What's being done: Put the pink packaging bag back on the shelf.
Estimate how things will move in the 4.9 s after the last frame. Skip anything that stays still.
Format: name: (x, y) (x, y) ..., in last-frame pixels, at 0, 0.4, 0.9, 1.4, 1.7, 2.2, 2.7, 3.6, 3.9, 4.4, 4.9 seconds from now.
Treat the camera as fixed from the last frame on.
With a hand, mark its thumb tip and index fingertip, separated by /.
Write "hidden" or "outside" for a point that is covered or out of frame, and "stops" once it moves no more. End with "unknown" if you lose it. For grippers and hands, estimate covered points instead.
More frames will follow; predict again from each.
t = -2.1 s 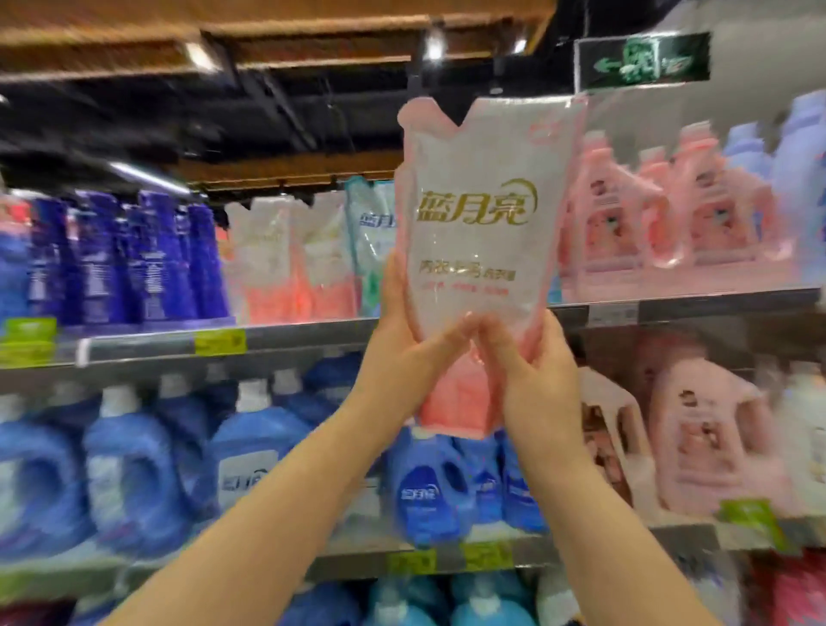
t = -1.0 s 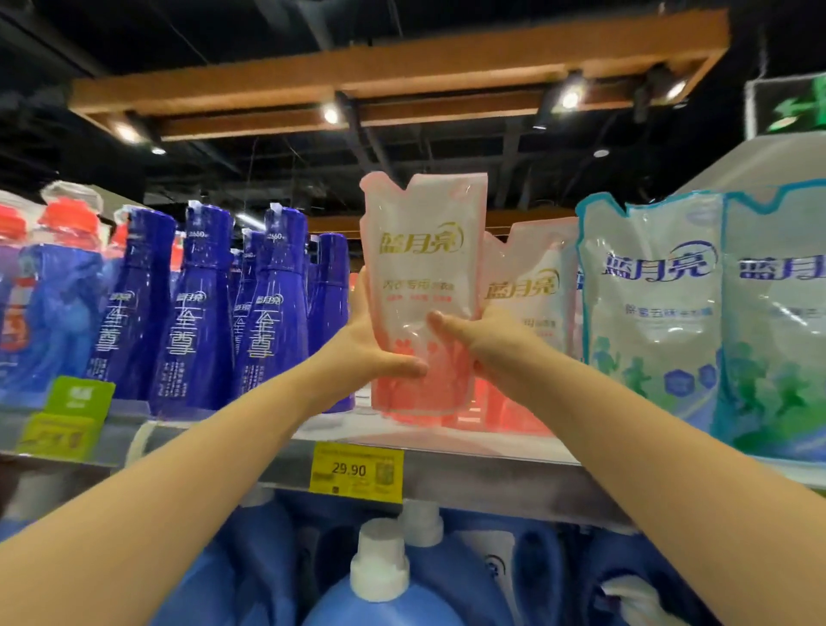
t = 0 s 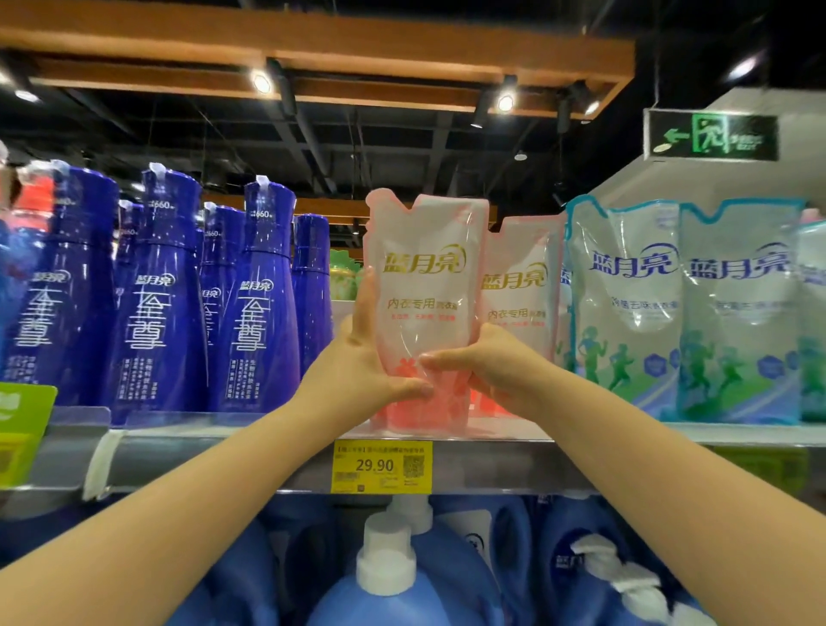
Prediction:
left hand: (438, 383)/(374, 256) (461, 358)/(400, 264) unknown
right hand: (418, 365)/(420, 341) (453, 351)/(499, 297) outside unknown

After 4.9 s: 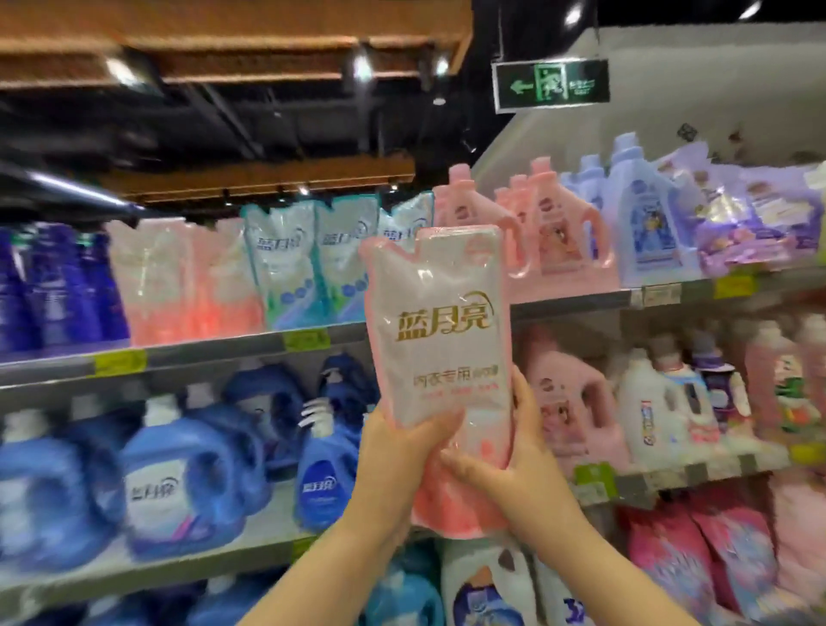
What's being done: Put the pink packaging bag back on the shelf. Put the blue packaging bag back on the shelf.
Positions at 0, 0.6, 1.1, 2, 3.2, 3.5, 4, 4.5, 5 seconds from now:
pink detergent refill pouch: (443, 374) (189, 256) (216, 244) (230, 277) (233, 272) (228, 272) stops
left hand: (467, 420)/(452, 382) (187, 279)/(187, 279) (200, 248)/(205, 254) (213, 285)/(220, 294) (199, 310)/(188, 279) (187, 309)/(189, 300) (249, 317)/(268, 319) (749, 415)/(764, 438) outside
right hand: (430, 462)/(500, 357) (160, 305)/(217, 256) (190, 280)/(229, 246) (200, 311)/(245, 277) (200, 317)/(247, 288) (196, 309)/(237, 283) (250, 312)/(252, 315) (748, 411)/(757, 427) outside

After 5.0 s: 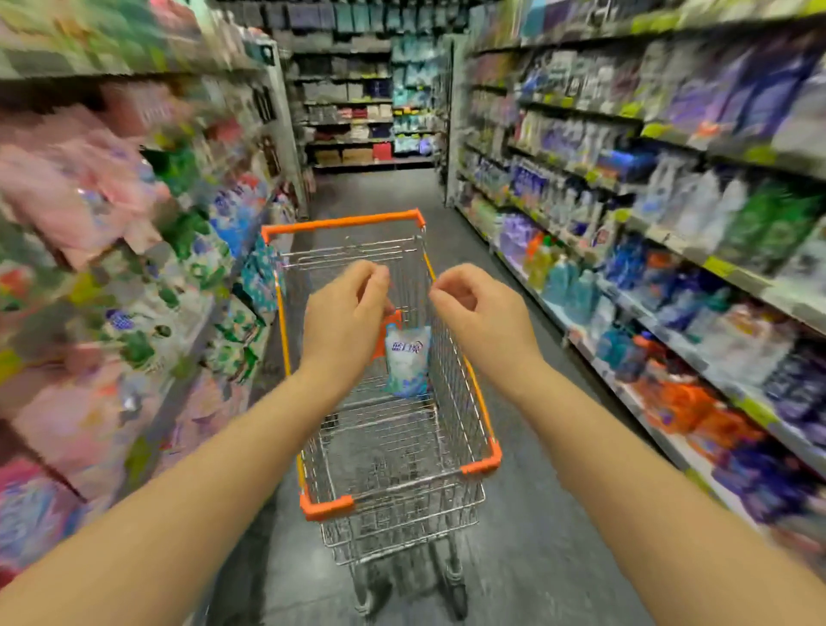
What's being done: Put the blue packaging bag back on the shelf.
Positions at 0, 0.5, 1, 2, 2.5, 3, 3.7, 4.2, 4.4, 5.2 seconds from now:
blue detergent refill pouch: (408, 360) (408, 360) (403, 359) (382, 342) (301, 228) outside hidden hidden hidden hidden
left hand: (385, 268)/(389, 292) (392, 307)/(390, 307) (389, 333)/(376, 329) (376, 350)/(365, 338) (310, 278)/(286, 252) (55, 369)/outside unknown
right hand: (430, 293)/(427, 293) (408, 326)/(414, 324) (407, 330)/(405, 327) (385, 301)/(386, 302) (273, 131)/(285, 141) unknown

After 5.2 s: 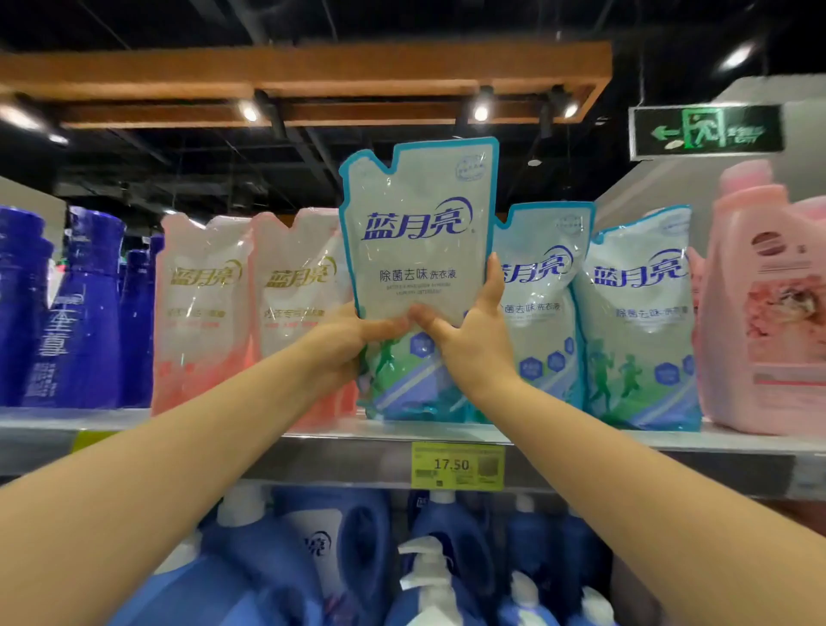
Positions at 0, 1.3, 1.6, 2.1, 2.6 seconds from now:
blue detergent refill pouch: (419, 278) (419, 309) (413, 308) stops
left hand: (414, 324)/(418, 304) (412, 368)/(384, 353) (398, 379)/(371, 349) (389, 375)/(369, 345) (346, 391)/(331, 366)
right hand: (411, 307)/(488, 251) (418, 334)/(494, 302) (414, 334)/(488, 300) (409, 339)/(483, 303) (407, 388)/(458, 366)

